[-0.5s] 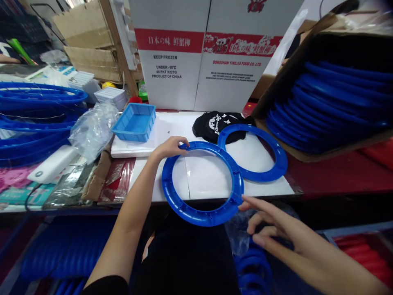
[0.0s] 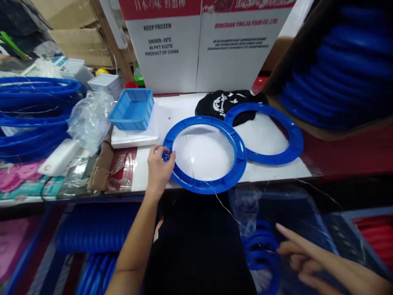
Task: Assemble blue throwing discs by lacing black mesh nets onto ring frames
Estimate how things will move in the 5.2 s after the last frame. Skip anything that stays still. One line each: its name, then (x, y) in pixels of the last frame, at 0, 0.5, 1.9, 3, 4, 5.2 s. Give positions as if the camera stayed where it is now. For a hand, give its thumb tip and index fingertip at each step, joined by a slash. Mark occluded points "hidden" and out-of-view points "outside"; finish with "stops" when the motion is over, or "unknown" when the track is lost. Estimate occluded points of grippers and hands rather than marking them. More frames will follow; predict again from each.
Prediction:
blue plastic ring frame: (204, 154) (212, 160) (210, 156) (208, 153) (206, 153) (203, 155)
thin wire string: (228, 210) (222, 222) (201, 187) (205, 188) (208, 188) (210, 190)
left hand: (173, 152)/(170, 152) (178, 178)/(182, 174) (193, 185)/(193, 189) (202, 189)/(202, 193) (198, 188)/(202, 190) (201, 190)/(201, 193)

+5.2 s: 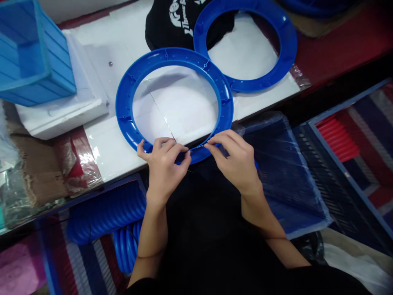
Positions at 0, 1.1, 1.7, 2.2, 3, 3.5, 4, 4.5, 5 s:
blue plastic ring frame: (174, 106) (175, 107) (174, 108) (172, 110) (172, 114) (170, 117) (170, 116) stops
thin wire string: (196, 147) (200, 146) (203, 145) (197, 150) (200, 147) (206, 144) stops
left hand: (187, 151)/(187, 154) (196, 149)/(198, 149) (194, 149)/(194, 153) (191, 157)/(194, 152) (193, 152)/(196, 153) (196, 148)/(200, 148) (192, 151)/(197, 153) (193, 151)/(196, 153) (191, 153)/(195, 155)
right hand: (208, 143)/(207, 148) (205, 144)/(202, 143) (212, 139)/(212, 140) (202, 149)/(198, 148) (211, 142)/(208, 143) (212, 145)/(210, 146) (212, 136)/(212, 139) (212, 139)/(212, 145) (210, 142)/(214, 146)

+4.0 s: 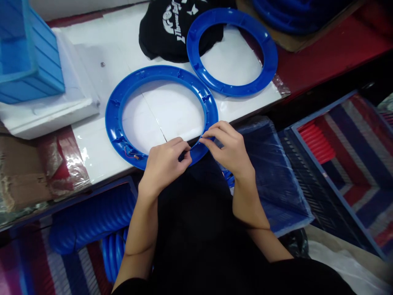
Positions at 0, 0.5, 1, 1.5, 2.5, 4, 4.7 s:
left hand: (184, 152)/(189, 154) (184, 152)/(188, 154) (183, 154)/(186, 157) (183, 155)/(185, 158) (189, 149)/(195, 149) (190, 150)/(190, 153) (187, 153)/(187, 156)
right hand: (202, 138)/(202, 141) (203, 141)/(203, 147) (201, 144)/(204, 147) (200, 146)/(206, 153) (198, 146)/(202, 149) (206, 135)/(206, 139) (198, 147)/(196, 149)

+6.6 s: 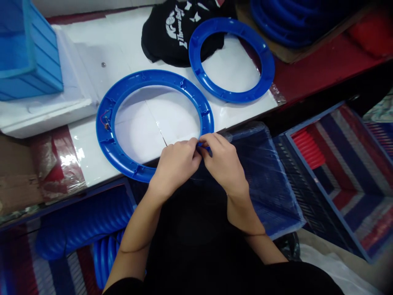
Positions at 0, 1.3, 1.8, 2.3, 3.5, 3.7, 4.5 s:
thin wire string: (199, 145) (196, 147) (198, 148) (196, 145) (198, 140) (198, 140) (194, 137)
left hand: (193, 152)/(194, 149) (188, 159)/(191, 158) (187, 161)/(193, 153) (187, 163)/(196, 150) (186, 162)/(194, 152) (184, 161)/(192, 152) (189, 142)/(190, 145)
right hand: (204, 146)/(197, 147) (200, 145)/(201, 149) (200, 145)/(196, 150) (205, 142)/(193, 146) (201, 130)/(196, 132) (202, 133)/(195, 132) (200, 137)/(194, 134)

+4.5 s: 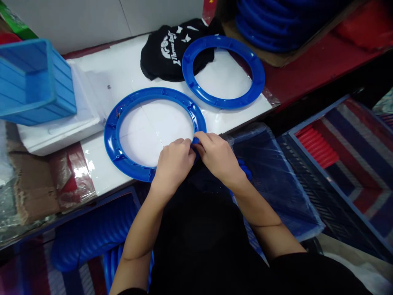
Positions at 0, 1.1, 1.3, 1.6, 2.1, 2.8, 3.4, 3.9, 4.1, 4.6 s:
blue plastic ring frame: (155, 134) (153, 138) (152, 140) (151, 140) (152, 140) (153, 137) (151, 141) (154, 140) (154, 139) (153, 142)
thin wire string: (192, 144) (192, 142) (189, 151) (189, 148) (190, 149) (191, 150) (194, 153) (192, 148) (193, 148) (196, 147)
left hand: (187, 150)/(190, 152) (187, 150)/(190, 150) (185, 156)/(189, 156) (184, 160)/(187, 160) (184, 160)/(186, 162) (182, 161)/(187, 161) (189, 155)/(188, 159) (187, 159)/(188, 162) (190, 153)/(188, 156) (189, 157)/(187, 160)
right hand: (198, 144)/(192, 142) (196, 142)/(190, 145) (194, 150)/(191, 151) (194, 146)/(190, 150) (195, 144)/(195, 148) (194, 147)/(198, 151) (198, 153)/(197, 157) (197, 143)/(197, 147) (198, 145)/(196, 151) (200, 146)/(200, 150)

